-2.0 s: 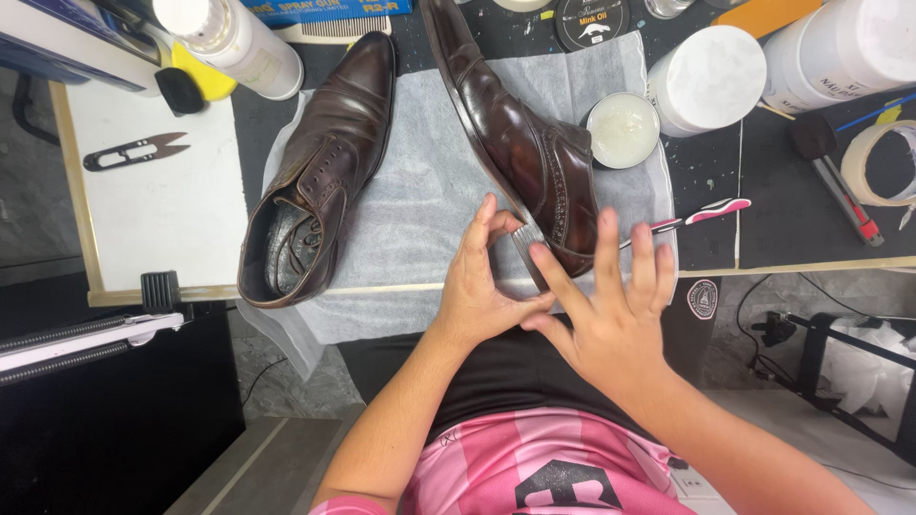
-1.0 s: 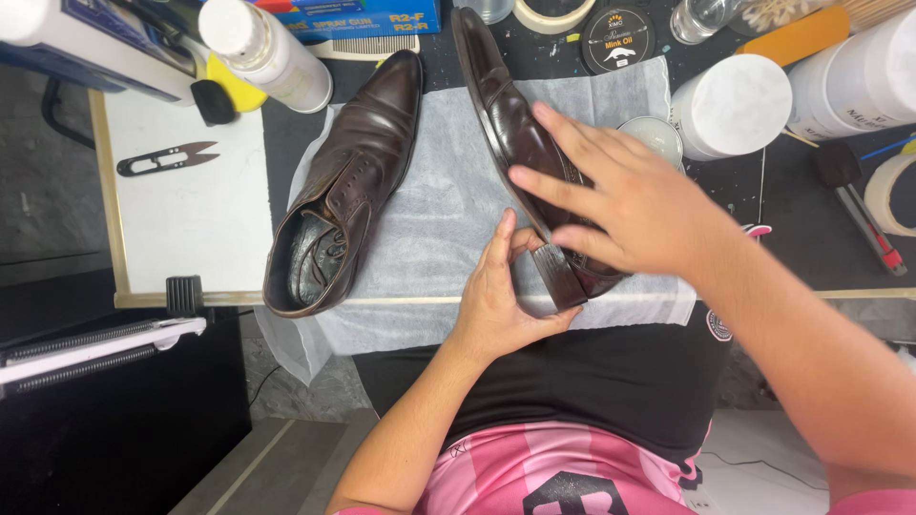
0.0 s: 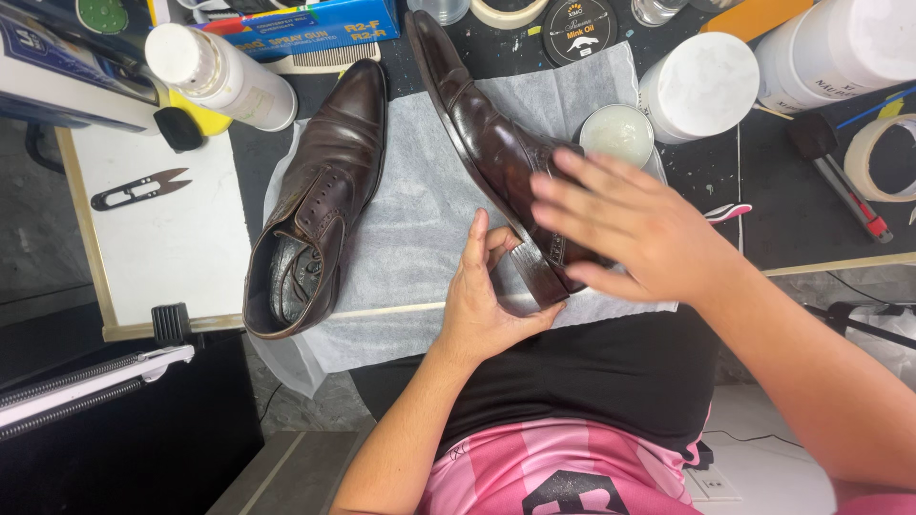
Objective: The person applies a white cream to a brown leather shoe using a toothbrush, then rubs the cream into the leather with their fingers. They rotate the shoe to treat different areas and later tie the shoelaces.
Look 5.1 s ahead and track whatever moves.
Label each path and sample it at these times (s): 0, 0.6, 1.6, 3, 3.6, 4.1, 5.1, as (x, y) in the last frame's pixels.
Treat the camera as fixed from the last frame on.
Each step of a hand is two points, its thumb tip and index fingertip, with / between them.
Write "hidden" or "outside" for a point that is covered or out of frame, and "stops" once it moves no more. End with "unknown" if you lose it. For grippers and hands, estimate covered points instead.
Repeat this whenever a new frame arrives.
brown leather shoe: (504, 160) (507, 160) (495, 145) (504, 257) (477, 220) (463, 199) (471, 184)
left hand: (560, 306)/(476, 211) (562, 304)/(476, 210) (560, 313)/(481, 211) (307, 276)/(384, 236) (420, 365)/(365, 318) (436, 243)/(424, 196) (460, 219)/(426, 181)
right hand: (570, 267)/(540, 208) (598, 310)/(552, 255) (528, 274)/(505, 186) (722, 198)/(659, 143) (526, 95)/(525, 53) (453, 275)/(496, 191) (513, 210)/(549, 140)

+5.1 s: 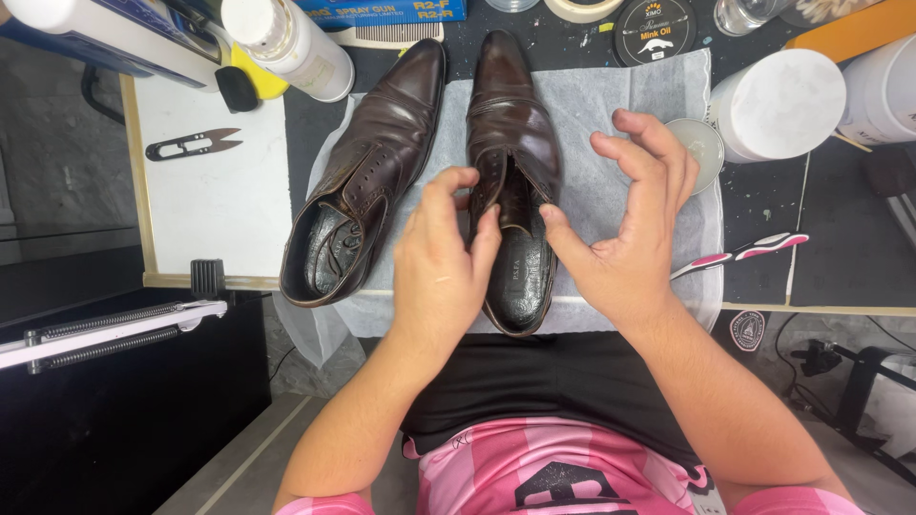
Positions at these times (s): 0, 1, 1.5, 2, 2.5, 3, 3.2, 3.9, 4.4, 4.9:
brown leather shoe: (511, 179) (518, 159) (516, 200) (507, 184) (502, 189) (497, 189) (497, 186) (489, 172) stops
left hand: (494, 213)/(466, 170) (483, 195)/(506, 148) (481, 273)/(496, 214) (511, 245)/(513, 213) (509, 244)/(458, 224) (518, 240)/(456, 207) (518, 246)/(461, 205) (478, 214)/(447, 188) (483, 222)/(405, 149) (493, 215)/(412, 148)
right hand: (549, 212)/(600, 145) (606, 188)/(668, 138) (651, 229)/(686, 166) (635, 229)/(651, 178) (611, 289)/(593, 238) (519, 304)/(504, 234) (500, 280)/(493, 213) (470, 219)/(489, 160) (488, 249)/(506, 194) (469, 281)/(495, 214)

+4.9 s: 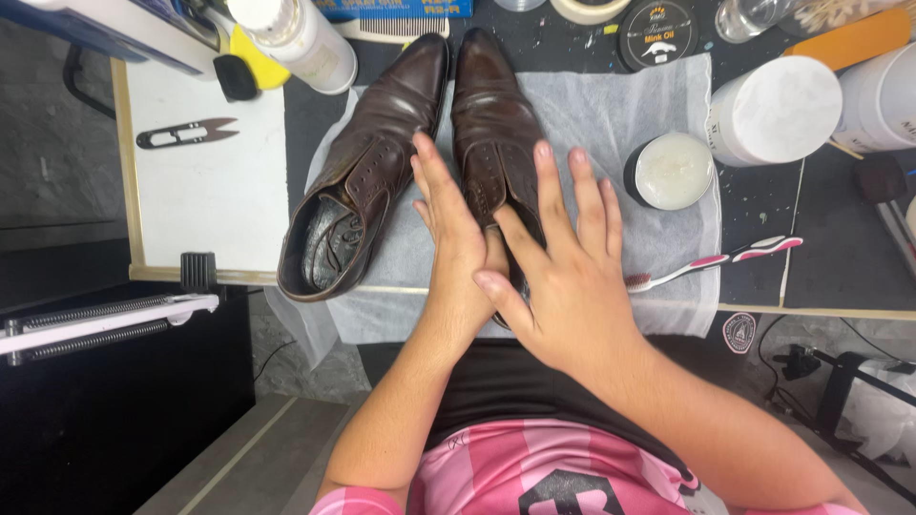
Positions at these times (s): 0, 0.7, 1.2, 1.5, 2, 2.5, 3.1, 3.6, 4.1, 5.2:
brown leather shoe: (498, 172) (501, 167) (505, 174) (503, 175) (508, 165) (511, 166) (525, 189) (520, 182) (543, 215) (524, 206)
dark brown shoelace: hidden hidden hidden hidden hidden hidden (699, 295) (708, 255) (685, 274) (715, 285)
left hand: (498, 211)/(419, 140) (503, 205)/(412, 139) (496, 216)/(415, 138) (514, 298)/(505, 263) (512, 264)/(510, 238) (510, 248)/(513, 242) (630, 366)/(647, 300) (488, 208)/(468, 137) (443, 317)/(445, 160) (669, 184)/(604, 94)
right hand: (475, 277)/(502, 209) (475, 266)/(522, 186) (533, 256)/(534, 224) (556, 220)/(566, 175) (712, 233)/(742, 206) (686, 247)/(715, 218) (696, 289)/(706, 274) (732, 251)/(721, 230) (660, 263)/(703, 253) (748, 278)/(752, 258)

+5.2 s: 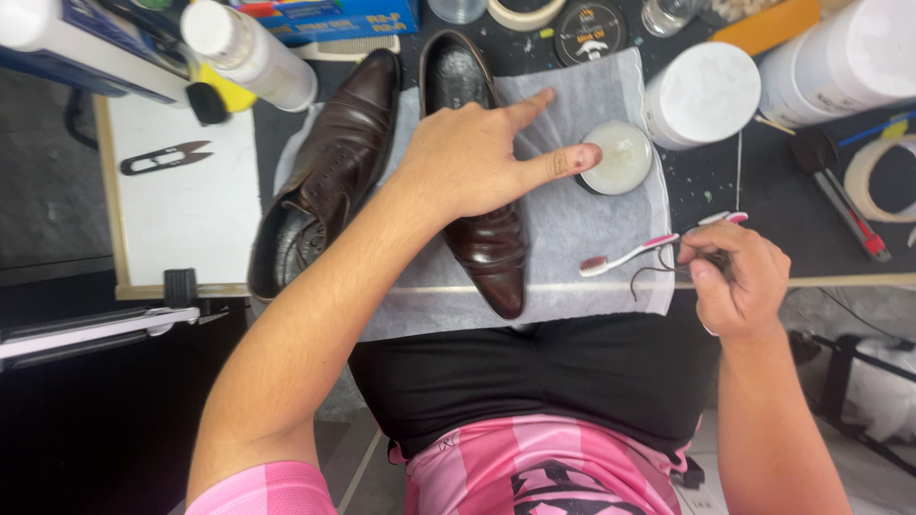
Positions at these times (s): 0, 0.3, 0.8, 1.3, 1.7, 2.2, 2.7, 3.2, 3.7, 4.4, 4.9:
brown leather shoe: (479, 200) (478, 182) (478, 182) (478, 182) (478, 182) (478, 182) (491, 180) stops
dark brown shoelace: (667, 263) (664, 265) (640, 262) (662, 251) (613, 243) (580, 274) hidden hidden hidden hidden hidden
left hand: (592, 163)/(541, 95) (470, 156)/(454, 112) (510, 346)/(498, 299) (524, 344)/(518, 290) (518, 350)/(493, 303) (428, 251)/(411, 222) (501, 194)/(498, 127) (525, 199)/(520, 129) (518, 200)/(512, 137) stops
right hand: (695, 254)/(696, 235) (702, 250)/(698, 243) (666, 246)/(667, 244) (691, 235)/(687, 220) (620, 219)/(618, 164) (577, 314)/(536, 292) (559, 323)/(506, 297) (562, 319)/(510, 296) (578, 320)/(527, 297) (539, 343)/(503, 316) (538, 330)/(499, 285)

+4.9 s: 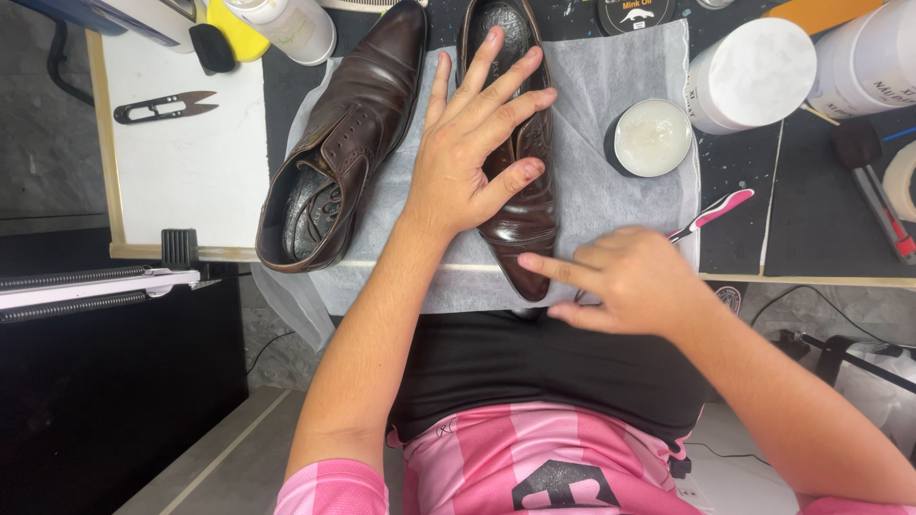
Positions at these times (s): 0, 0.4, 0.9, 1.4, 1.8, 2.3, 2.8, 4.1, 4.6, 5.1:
pink and white toothbrush: (691, 227) (691, 227) (691, 227) (720, 214) (627, 224) (627, 215) (596, 229) (731, 206) (823, 159) (807, 208)
dark brown shoelace: hidden hidden (678, 295) (712, 265) (670, 266) (668, 268) hidden (700, 254) (771, 217) (778, 237)
left hand: (549, 168)/(551, 100) (550, 150)/(555, 98) (528, 308)/(528, 252) (526, 294)/(480, 241) (542, 320)/(466, 194) (543, 317)/(471, 185) (542, 319)/(468, 180) (560, 311)/(560, 265) (496, 122)/(498, 90) (547, 107)/(541, 94)
right hand: (557, 312)/(521, 263) (541, 321)/(526, 272) (699, 259)/(680, 241) (725, 239)/(721, 222) (637, 246)/(626, 229) (636, 236)/(623, 220) (609, 248)/(594, 228) (734, 216)/(736, 190) (819, 183)/(837, 159) (811, 222)/(823, 196)

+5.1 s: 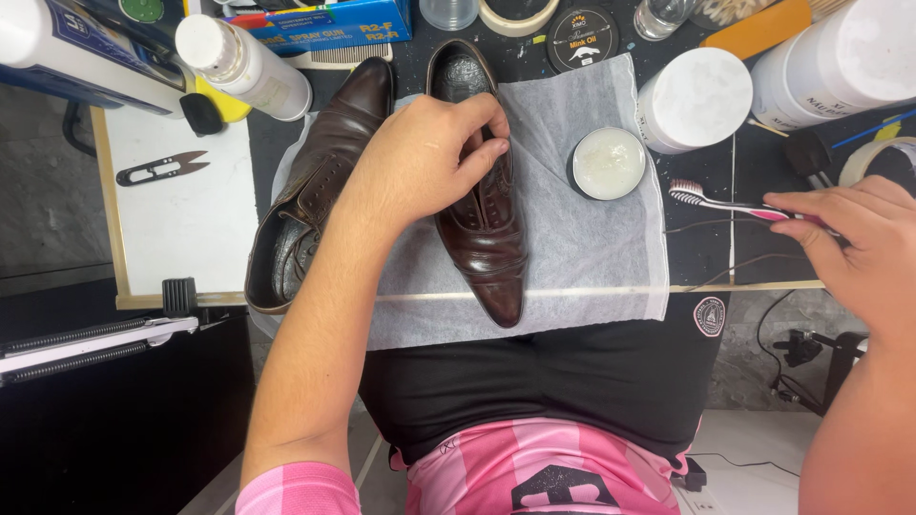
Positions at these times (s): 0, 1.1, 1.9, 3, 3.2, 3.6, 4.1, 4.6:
brown leather shoe: (479, 193) (477, 189) (477, 189) (489, 176) (491, 178) (494, 175) (498, 184) (505, 181)
pink and white toothbrush: (767, 213) (736, 198) stops
dark brown shoelace: (744, 243) (521, 268) (595, 246) (545, 234) (540, 234) (529, 240) (545, 239) (546, 235)
left hand: (504, 142)/(497, 131) (370, 283)/(368, 272) (461, 293)/(479, 273) (474, 180)/(473, 155) (479, 182)/(482, 158) (490, 205)/(484, 188) (496, 212)/(494, 206) (493, 218)/(496, 214)
right hand: (772, 226)/(780, 201) (610, 290)/(596, 240) (745, 276)/(723, 245) (525, 224)/(530, 214) (516, 222)/(526, 214) (510, 226)/(520, 223) (523, 227)/(536, 216) (522, 223)/(537, 214)

